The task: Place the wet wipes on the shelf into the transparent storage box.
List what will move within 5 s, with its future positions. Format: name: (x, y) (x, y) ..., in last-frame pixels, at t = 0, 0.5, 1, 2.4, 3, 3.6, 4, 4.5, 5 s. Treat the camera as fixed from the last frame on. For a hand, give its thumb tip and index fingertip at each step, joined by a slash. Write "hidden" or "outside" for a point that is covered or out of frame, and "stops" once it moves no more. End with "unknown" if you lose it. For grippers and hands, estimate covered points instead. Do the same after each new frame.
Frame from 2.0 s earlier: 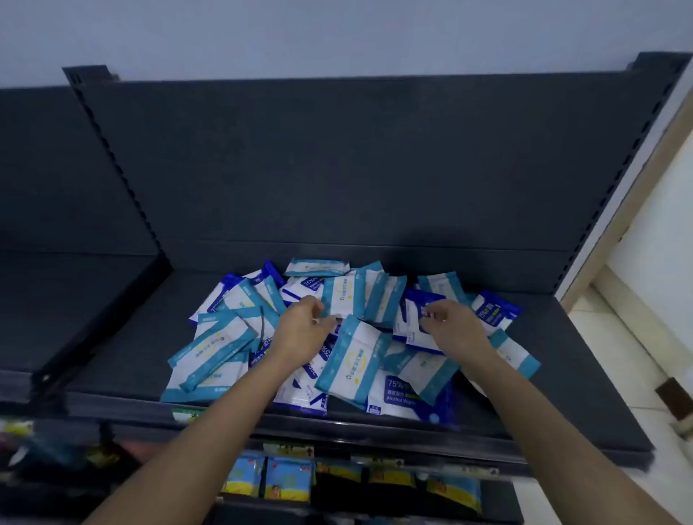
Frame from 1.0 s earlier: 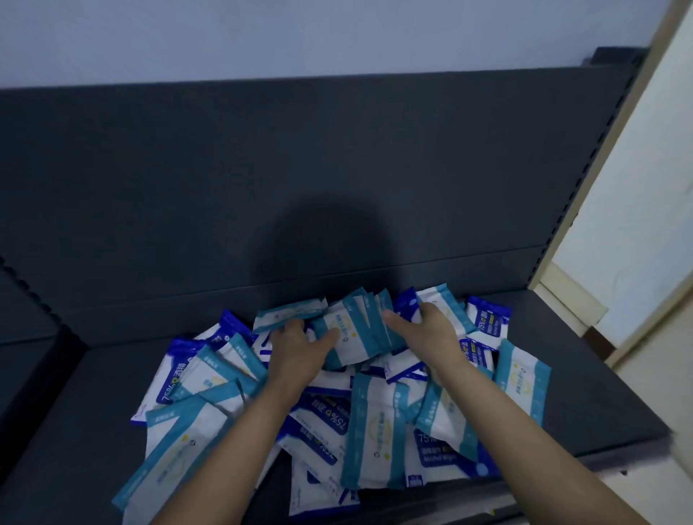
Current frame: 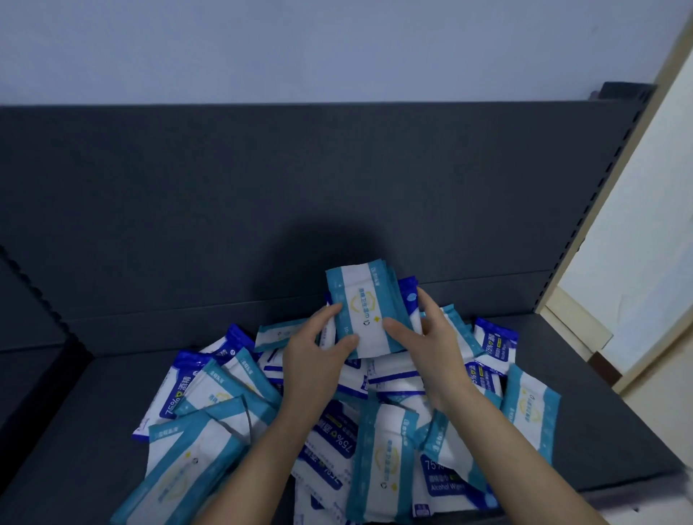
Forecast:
stack of teal and blue wet wipe packs: (369, 319) (364, 352) (172, 490) hidden hidden hidden hidden hidden hidden
teal and blue wet wipe pack pair: (453, 455) (453, 455) (453, 455) (453, 455) (453, 455) (453, 455) (453, 455) (453, 455) (464, 435)
left hand: (354, 334)/(341, 299) (343, 373)/(320, 334) (168, 498)/(110, 457) unknown
right hand: (381, 317)/(402, 285) (376, 346)/(395, 294) (221, 437)/(222, 366) unknown

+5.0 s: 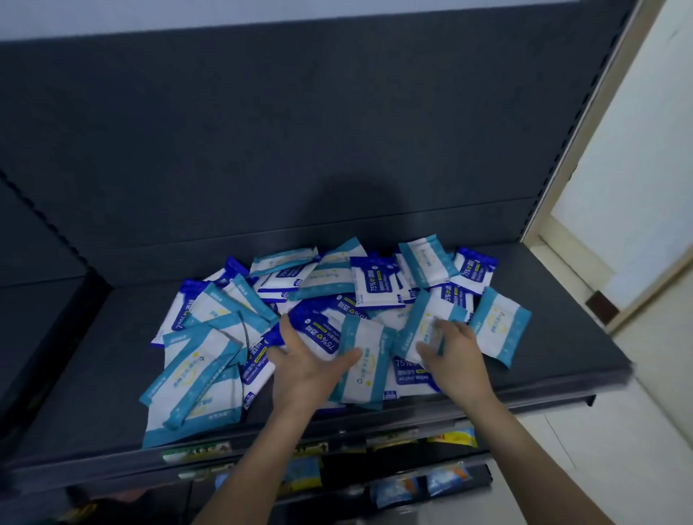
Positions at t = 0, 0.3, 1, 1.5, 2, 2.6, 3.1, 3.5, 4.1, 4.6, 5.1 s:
bunch of teal and blue wet wipe packs: (349, 353) (332, 348) (303, 343) (286, 329) (288, 332) (275, 332) (158, 391) outside outside outside outside
teal and blue wet wipe pack pair: (428, 336) (426, 337) (421, 332) (393, 257) (363, 282) (353, 269) (214, 317) outside outside outside outside
left hand: (360, 350)/(284, 313) (338, 348)/(262, 315) (303, 343)/(266, 309) (279, 326)/(243, 290) (285, 329)/(247, 295) (274, 328)/(233, 302) (145, 400)/(97, 377) outside outside outside outside
right hand: (420, 344)/(436, 319) (425, 341)/(455, 336) (415, 323)/(435, 303) (392, 247)/(400, 239) (357, 296)/(382, 285) (345, 283)/(358, 270) (224, 327)/(241, 301) outside/(28, 440) outside outside outside

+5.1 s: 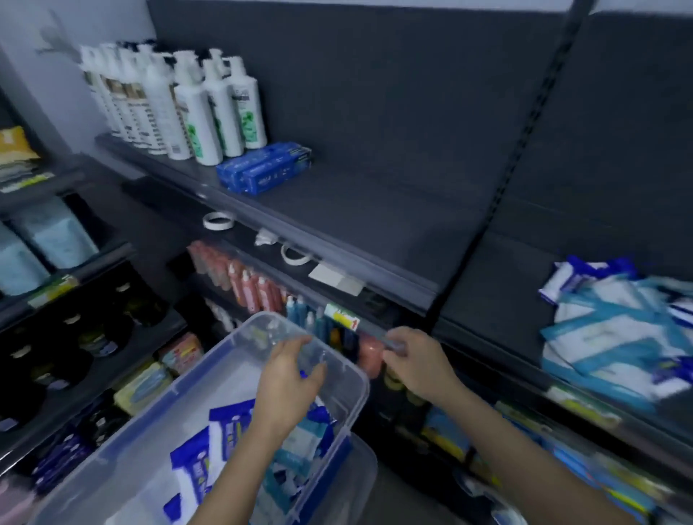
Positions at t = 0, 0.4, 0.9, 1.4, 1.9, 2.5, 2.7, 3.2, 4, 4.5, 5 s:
left hand: (321, 362)/(309, 334) (487, 345)/(478, 317) outside/(685, 339) outside outside outside outside outside outside outside outside
right hand: (385, 352)/(385, 337) (584, 356)/(582, 341) outside outside outside outside outside outside outside outside outside

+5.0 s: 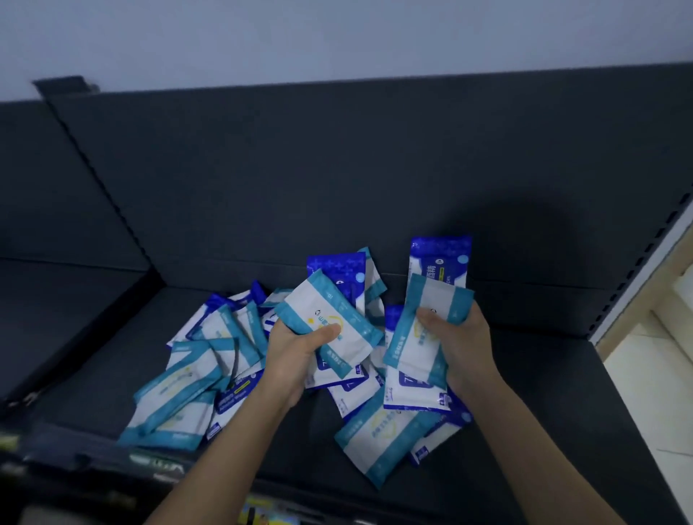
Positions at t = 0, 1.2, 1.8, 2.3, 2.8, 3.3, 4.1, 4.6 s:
handful of teal and blue wet wipe packs: (331, 318) outside outside outside outside hidden hidden hidden
teal wipe pack with blue wipe packs: (429, 327) outside outside outside outside hidden hidden hidden
two teal wipe packs with a blue pack: (390, 435) (390, 435) (390, 435) (390, 435) (390, 435) (390, 435) (398, 420) (383, 412)
left hand: (337, 330)/(328, 308) outside outside outside outside (1, 493)/(9, 467) (292, 373)/(283, 352) (296, 344)/(286, 320)
right hand: (416, 310)/(434, 291) outside outside outside outside (121, 456)/(140, 439) (405, 413)/(464, 398) (387, 401)/(416, 379)

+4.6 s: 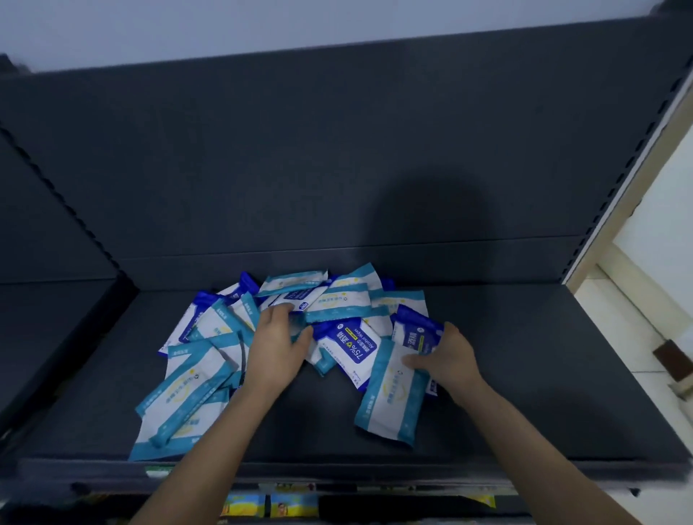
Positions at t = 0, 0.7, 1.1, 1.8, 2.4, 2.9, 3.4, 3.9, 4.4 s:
small bunch of teal and blue wipe packs: (293, 289) (319, 292) (335, 302) (357, 321) (354, 325) (352, 321) (342, 299) (367, 375) (356, 366)
two teal wipe packs with a blue pack: (400, 376) (413, 334) (415, 337) (405, 353) (419, 347) (442, 325) (471, 288) (447, 298) (441, 311)
left hand: (307, 325)/(291, 304) (312, 287)/(305, 272) (340, 296)/(322, 289) (358, 315)/(337, 296) (353, 328)/(335, 300) (354, 326)/(343, 305) (346, 307)/(330, 293) (366, 387)/(357, 369) (356, 372)/(343, 361)
right hand: (403, 364)/(426, 339) (425, 310)/(427, 317) (426, 311)/(429, 316) (401, 308)/(402, 322) (407, 324)/(412, 314) (442, 306)/(447, 300) (480, 272)/(487, 267) (458, 282)/(466, 273) (454, 294)/(461, 288)

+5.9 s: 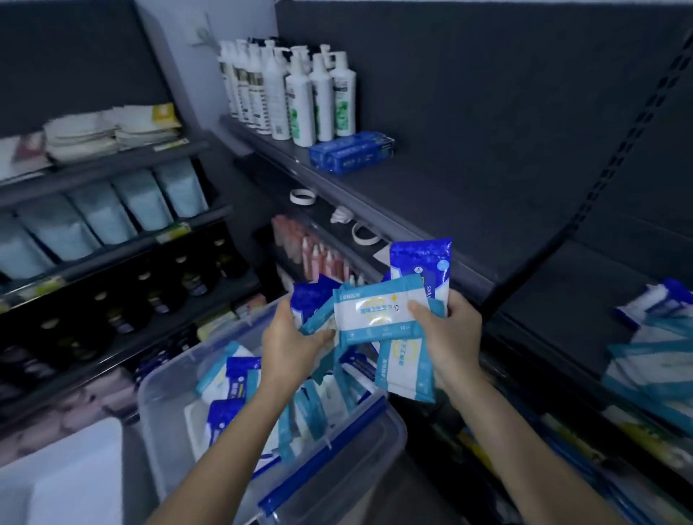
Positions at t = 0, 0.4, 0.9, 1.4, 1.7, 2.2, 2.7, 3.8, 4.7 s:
small bunch of teal and blue wipe packs: (318, 316) (251, 359) (247, 378) hidden hidden hidden hidden hidden hidden
two teal wipe packs with a blue pack: (401, 316) (325, 343) (339, 355) (339, 355) (339, 355) hidden hidden hidden hidden
bunch of teal wet wipe packs: (655, 373) (655, 373) (655, 373) (655, 373) (655, 373) (673, 379) outside outside outside
left hand: (331, 325)/(310, 300) (267, 367)/(241, 354) (325, 335)/(313, 315) (509, 344)/(498, 318) (655, 368)/(630, 339) outside/(658, 357) outside outside outside
right hand: (411, 306)/(414, 299) (334, 327)/(333, 324) (381, 326)/(384, 314) (597, 367)/(595, 355) outside outside outside outside outside

